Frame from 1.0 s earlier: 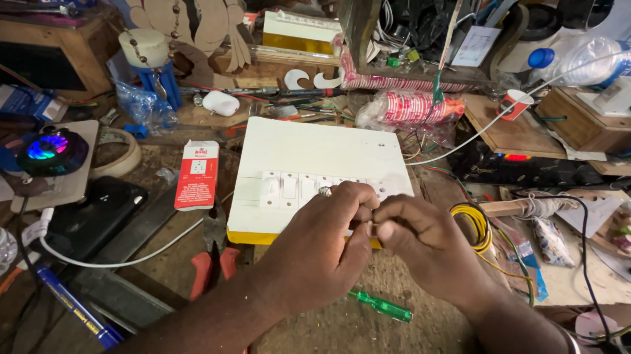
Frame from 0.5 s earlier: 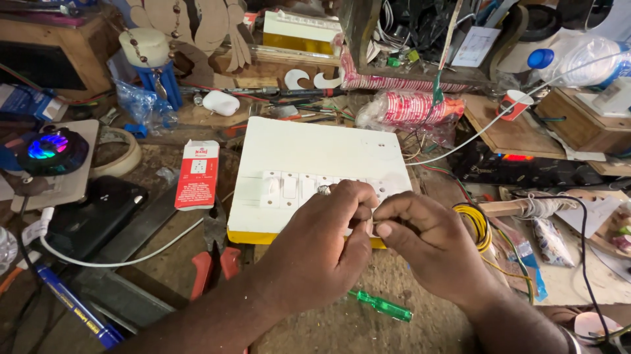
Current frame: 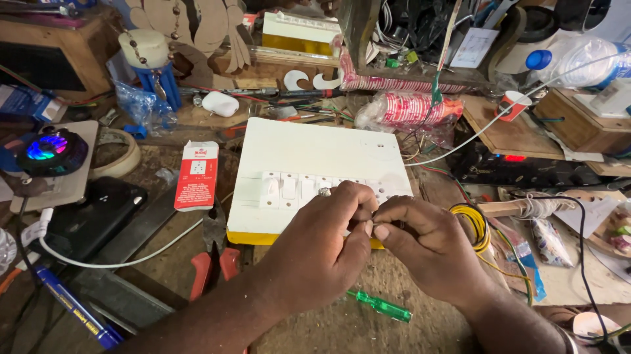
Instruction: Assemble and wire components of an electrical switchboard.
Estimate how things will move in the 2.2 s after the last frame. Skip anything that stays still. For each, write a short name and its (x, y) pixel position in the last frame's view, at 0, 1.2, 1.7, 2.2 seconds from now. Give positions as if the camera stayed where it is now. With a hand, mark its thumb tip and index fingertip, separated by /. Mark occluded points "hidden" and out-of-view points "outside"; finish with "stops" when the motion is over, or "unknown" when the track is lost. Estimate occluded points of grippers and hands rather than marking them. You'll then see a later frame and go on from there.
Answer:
small metal screw: (372, 218) (379, 223) (382, 226) (391, 197)
left hand: (367, 230)/(370, 209) (376, 221)/(361, 228) (380, 224)/(365, 239) (375, 231)/(360, 246)
right hand: (378, 231)/(376, 228) (377, 233)/(386, 226) (379, 238)/(387, 231) (396, 210)/(398, 203)

